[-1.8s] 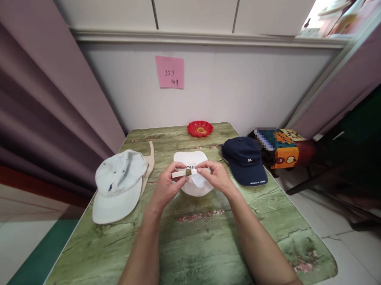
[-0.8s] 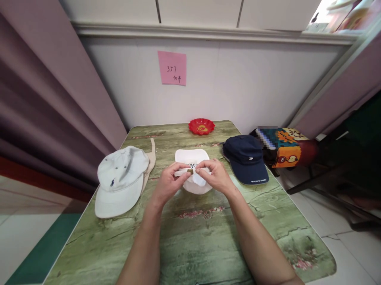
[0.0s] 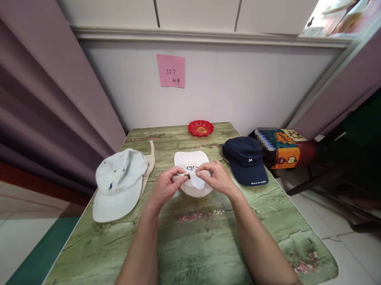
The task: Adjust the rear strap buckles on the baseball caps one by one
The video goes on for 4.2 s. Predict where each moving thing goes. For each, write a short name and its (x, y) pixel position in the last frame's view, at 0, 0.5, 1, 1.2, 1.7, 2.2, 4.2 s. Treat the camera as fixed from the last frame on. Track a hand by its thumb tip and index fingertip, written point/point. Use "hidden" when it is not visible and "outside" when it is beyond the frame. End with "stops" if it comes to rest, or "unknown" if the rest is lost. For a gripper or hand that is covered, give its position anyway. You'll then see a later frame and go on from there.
white CK logo cap: (193, 174) (190, 173) (191, 173) (193, 173) (191, 175) (192, 176) (193, 182)
left hand: (189, 178)/(188, 177) (177, 174)/(177, 174) (180, 177)/(179, 181) (188, 177)/(188, 179) (182, 178)/(181, 180) (172, 184)/(176, 172) unknown
right hand: (197, 174)/(196, 176) (200, 170)/(198, 172) (203, 170)/(203, 176) (196, 176)/(197, 177) (199, 174)/(200, 178) (211, 189)/(205, 173) (209, 156)/(193, 157)

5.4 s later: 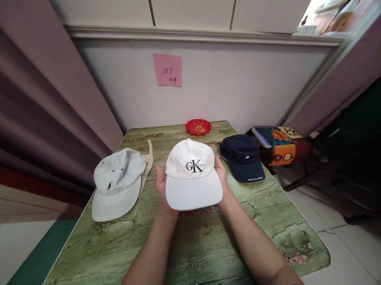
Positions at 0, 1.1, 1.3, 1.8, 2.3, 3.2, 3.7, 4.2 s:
white CK logo cap: (193, 173) (188, 166) (187, 167) (190, 174) (187, 171) (245, 149) (241, 152) (241, 152)
left hand: (160, 165)/(190, 158) (165, 163)/(179, 154) (167, 164)/(177, 155) (160, 162)/(169, 152) (158, 165)/(167, 155) (180, 205)/(182, 202) (181, 207)/(181, 203) (171, 205)/(173, 204)
right hand: (214, 155)/(196, 154) (203, 159)/(191, 159) (204, 158)/(193, 157) (211, 158)/(207, 153) (216, 185)/(213, 176) (261, 162)/(261, 160) (268, 170)/(269, 171) unknown

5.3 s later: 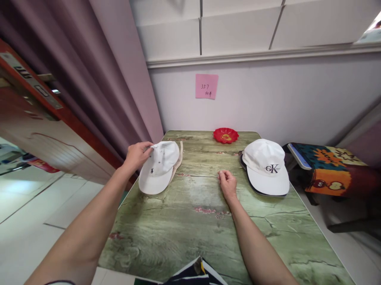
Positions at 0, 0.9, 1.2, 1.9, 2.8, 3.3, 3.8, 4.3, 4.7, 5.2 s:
pale grey polo logo cap: (160, 166) (215, 186) (218, 188) (214, 194) (221, 173) (208, 174) (206, 177) (206, 173) (206, 173) (209, 174)
left hand: (153, 148)/(156, 148) (195, 174)/(197, 181) (195, 178)/(211, 180) (186, 174)/(205, 169) (211, 168)/(212, 166) (195, 170)/(195, 166) (197, 168)/(199, 167) (202, 172)/(203, 169) (205, 173)/(202, 169) (208, 172)/(209, 168)
right hand: (220, 172)/(218, 174) (231, 170)/(215, 169) (234, 171)/(219, 167) (232, 172)/(222, 168) unknown

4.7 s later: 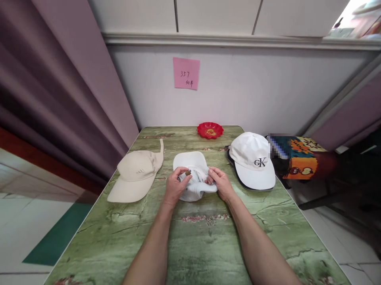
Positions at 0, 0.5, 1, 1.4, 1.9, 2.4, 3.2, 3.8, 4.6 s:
left hand: (191, 176)/(188, 172) (195, 175)/(195, 170) (197, 172)/(195, 166) (199, 175)/(197, 168) (199, 175)/(198, 168) (200, 178)/(195, 171) (201, 180)/(197, 172) (202, 182)/(199, 173) (202, 182)/(201, 174)
right hand: (210, 170)/(206, 170) (204, 168)/(204, 173) (208, 164)/(210, 172) (205, 168)/(207, 176) (204, 169)/(206, 177) (205, 171)/(205, 176) (206, 172)/(205, 176) stops

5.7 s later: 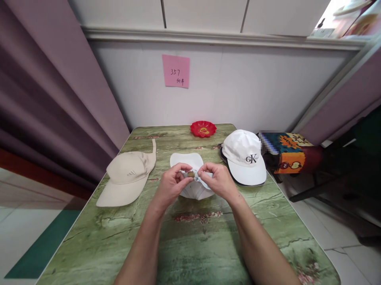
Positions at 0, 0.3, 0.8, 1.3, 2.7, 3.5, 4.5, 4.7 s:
left hand: (194, 179)/(192, 172) (191, 175)/(190, 169) (189, 174)/(183, 168) (189, 171)/(183, 169) (193, 173)/(189, 171) stops

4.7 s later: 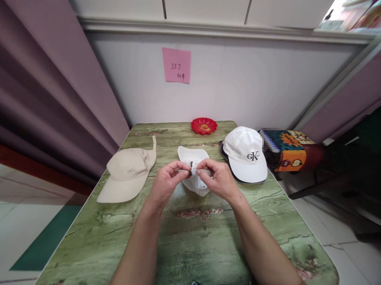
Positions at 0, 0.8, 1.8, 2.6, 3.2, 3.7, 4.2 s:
right hand: (199, 172)/(198, 173) (194, 178)/(196, 172) (205, 167)/(201, 170) (199, 173)/(199, 176) (195, 178)/(194, 177) stops

